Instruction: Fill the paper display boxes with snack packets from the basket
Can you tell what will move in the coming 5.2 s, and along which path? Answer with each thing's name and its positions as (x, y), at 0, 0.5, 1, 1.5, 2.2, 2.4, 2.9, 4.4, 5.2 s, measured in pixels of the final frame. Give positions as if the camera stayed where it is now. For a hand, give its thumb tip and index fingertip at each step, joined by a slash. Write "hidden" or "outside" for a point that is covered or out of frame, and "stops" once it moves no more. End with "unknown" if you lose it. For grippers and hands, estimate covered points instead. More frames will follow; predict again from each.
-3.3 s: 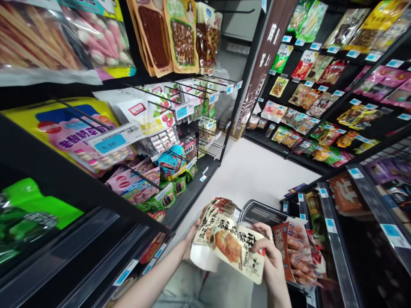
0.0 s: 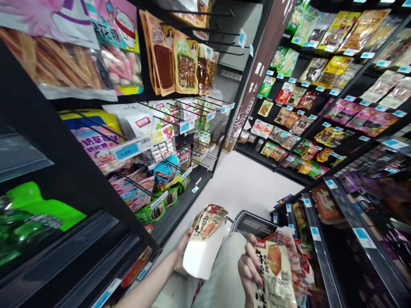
cream snack packet: (273, 274) (278, 253) hidden hidden hidden hidden hidden hidden hidden
cream snack packet: hidden (205, 225) (204, 224) (211, 224) (252, 236) (274, 251) (277, 248) hidden hidden
cream snack packet: hidden hidden hidden hidden (209, 223) (208, 223) (207, 224) (275, 255) (266, 252)
right hand: (255, 241)/(253, 246) (290, 250)/(289, 253) (266, 237)/(262, 237) (221, 225)/(218, 215) (261, 222)/(254, 226) (280, 231)/(263, 232) (288, 242)/(285, 244) (271, 228)/(261, 229) (281, 247)/(279, 246)

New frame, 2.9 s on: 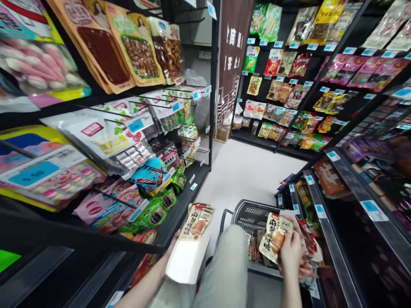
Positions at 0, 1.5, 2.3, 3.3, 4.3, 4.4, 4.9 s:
cream snack packet: (196, 225) (259, 259) (266, 242) hidden hidden hidden hidden
cream snack packet: hidden (198, 221) (198, 222) (209, 232) (248, 246) stops
right hand: (286, 230)/(284, 231) (254, 226)/(244, 228) (280, 236)/(280, 234) (223, 223)/(222, 224) (271, 224)/(271, 226) (252, 222)/(251, 221) (212, 216)/(208, 216)

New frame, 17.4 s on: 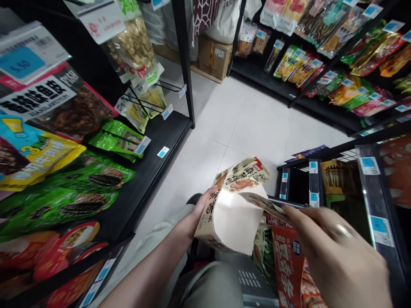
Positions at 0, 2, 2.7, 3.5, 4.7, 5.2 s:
paper display box: (231, 216) (226, 206) (219, 213) (226, 220) hidden (227, 205)
cream snack packet: (266, 205) (235, 172) hidden hidden hidden hidden
cream snack packet: hidden hidden (244, 180) (249, 176) hidden (238, 172)
left hand: (219, 187)/(234, 192) (213, 179)/(227, 183) (217, 186)/(232, 191) (222, 190)/(234, 193) unknown
right hand: (307, 231)/(286, 209) (253, 217)/(255, 213) (225, 205)/(227, 198) (235, 189)/(240, 157) unknown

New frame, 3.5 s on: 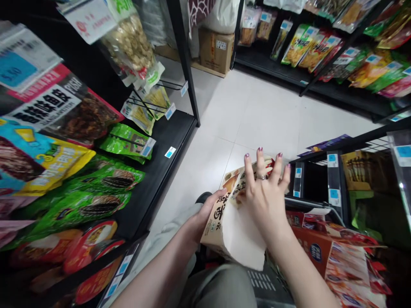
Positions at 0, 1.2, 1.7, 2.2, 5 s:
paper display box: (234, 222) hidden (235, 206) (241, 214) hidden
cream snack packet: (257, 174) hidden (245, 169) (255, 178) hidden
cream snack packet: hidden hidden (279, 228) (325, 216) (262, 181)

